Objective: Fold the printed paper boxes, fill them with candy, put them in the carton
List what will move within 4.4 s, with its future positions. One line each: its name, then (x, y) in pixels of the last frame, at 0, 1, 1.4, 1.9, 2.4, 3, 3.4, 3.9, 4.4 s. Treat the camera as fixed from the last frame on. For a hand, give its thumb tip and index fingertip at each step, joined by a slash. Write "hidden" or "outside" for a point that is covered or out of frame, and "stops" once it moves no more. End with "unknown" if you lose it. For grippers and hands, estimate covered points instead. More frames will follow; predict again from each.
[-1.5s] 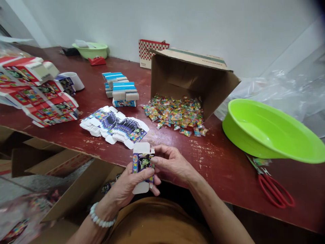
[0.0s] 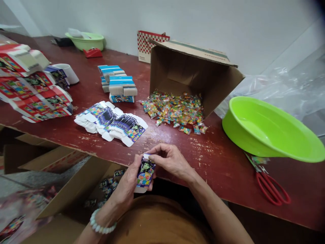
purple printed paper box: (145, 174) (126, 199) (132, 178) (143, 173) (143, 179) (145, 180) (141, 179) stops
small wrapped candy: (186, 130) (183, 131) (148, 164) hidden hidden hidden hidden hidden hidden
left hand: (141, 153)/(155, 165) (129, 204)/(130, 196) (139, 180)/(141, 171) (146, 182)/(149, 166) (143, 160)/(150, 157) (146, 161)/(149, 155) (143, 156)/(147, 152) (136, 152)/(147, 150) (133, 153)/(151, 152)
right hand: (148, 157)/(148, 157) (183, 133)/(185, 132) (156, 158)/(151, 157) (151, 167)/(147, 169) (148, 165)/(150, 152) (147, 167)/(149, 166) (147, 165)/(152, 154) (145, 168)/(146, 162) (141, 164)/(145, 166)

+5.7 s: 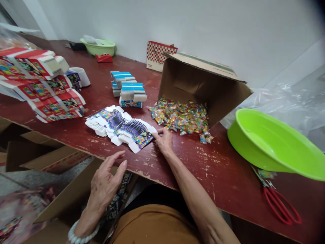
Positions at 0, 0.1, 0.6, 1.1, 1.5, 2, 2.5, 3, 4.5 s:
purple printed paper box: hidden hidden hidden (153, 161) (163, 176) (161, 180) (164, 168) (161, 182) (159, 181)
purple printed paper box: (144, 139) (144, 139) (160, 166) (166, 164) (189, 155) stops
left hand: (126, 160)/(124, 152) (126, 160)/(124, 151) (152, 153)/(157, 154) (156, 154)/(159, 156) (165, 174)/(169, 174) (175, 196)/(171, 188) (170, 171)/(159, 157) (162, 167)/(158, 164) (161, 163)/(166, 165)
right hand: (153, 133)/(156, 133) (156, 132)/(157, 134) (173, 149)/(173, 150) (179, 149)/(178, 150) (170, 157)/(167, 151) (170, 175)/(162, 151) (167, 159)/(168, 151) (166, 164)/(168, 162) (166, 166)/(166, 168)

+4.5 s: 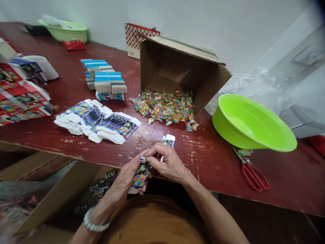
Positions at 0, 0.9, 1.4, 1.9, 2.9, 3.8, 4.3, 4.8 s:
purple printed paper box: (141, 174) (138, 171) (135, 195) (114, 197) (139, 182) (134, 185) (88, 200) hidden
purple printed paper box: (168, 142) (168, 142) (168, 142) (168, 142) (168, 142) (168, 142) (165, 149) (158, 174)
small wrapped candy: hidden hidden (190, 123) (178, 133) hidden hidden hidden hidden
left hand: (141, 156)/(150, 157) (137, 154)/(142, 148) (136, 181)/(137, 177) (118, 194)/(121, 181) (142, 160)/(147, 162) (135, 159)/(147, 154) (85, 176)/(85, 168) (157, 182)/(156, 190)
right hand: (147, 159)/(147, 161) (143, 158)/(143, 162) (188, 124)/(192, 118) (180, 129)/(181, 128) (146, 168)/(144, 169) (140, 171)/(138, 177) (162, 149)/(167, 134) (160, 168)/(164, 154)

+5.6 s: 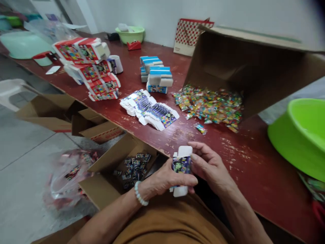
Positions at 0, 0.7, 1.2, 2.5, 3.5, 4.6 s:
purple printed paper box: (181, 168) (188, 154) (183, 164) (177, 161) (153, 183) (177, 164)
small wrapped candy: (201, 128) (201, 128) (201, 128) (201, 128) (192, 135) hidden
left hand: (201, 183)/(195, 179) (190, 156)/(178, 139) (184, 150)/(181, 152) (177, 145)/(184, 149) (156, 184)/(157, 179) (180, 153)/(182, 152)
right hand: (192, 155)/(189, 147) (194, 146)/(190, 147) (189, 149)/(191, 151) (180, 147)/(181, 149) (195, 136)/(195, 137) (181, 153)/(178, 147)

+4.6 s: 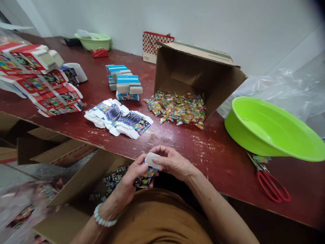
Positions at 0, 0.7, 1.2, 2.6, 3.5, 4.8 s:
purple printed paper box: (142, 126) (142, 126) (142, 126) (147, 163) (153, 163) (149, 165)
left hand: (150, 162)/(154, 160) (144, 148)/(158, 149) (144, 154)/(148, 149) (156, 166)/(157, 167) (152, 156)/(150, 151) (147, 147)/(160, 157)
right hand: (151, 162)/(150, 156) (150, 159)/(150, 159) (142, 172)/(142, 161) (154, 144)/(152, 140) (155, 149)/(156, 151) (153, 150)/(150, 151)

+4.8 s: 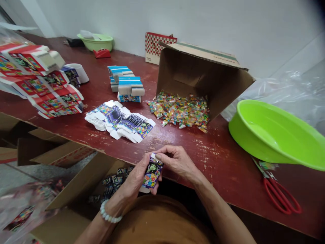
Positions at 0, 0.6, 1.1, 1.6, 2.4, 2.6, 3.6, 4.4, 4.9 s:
purple printed paper box: (152, 174) (149, 176) (150, 183) (129, 202) (154, 177) (150, 176) (150, 182) (141, 176) (114, 178)
small wrapped candy: hidden hidden hidden (177, 121) (156, 157) (157, 161) hidden hidden hidden
left hand: (150, 153)/(162, 163) (150, 155)/(163, 169) (153, 166)/(154, 158) (123, 210)/(129, 196) (160, 178)/(162, 160) (156, 177)/(160, 161) (149, 154)/(159, 163) (143, 155)/(149, 149) (112, 165)/(114, 160)
right hand: (156, 156)/(153, 157) (154, 162)/(151, 165) (174, 131)/(171, 126) (180, 124)/(177, 120) (158, 160)/(159, 158) (160, 164)/(159, 167) (156, 167)/(152, 169) (139, 194)/(143, 160) (138, 152)/(143, 129)

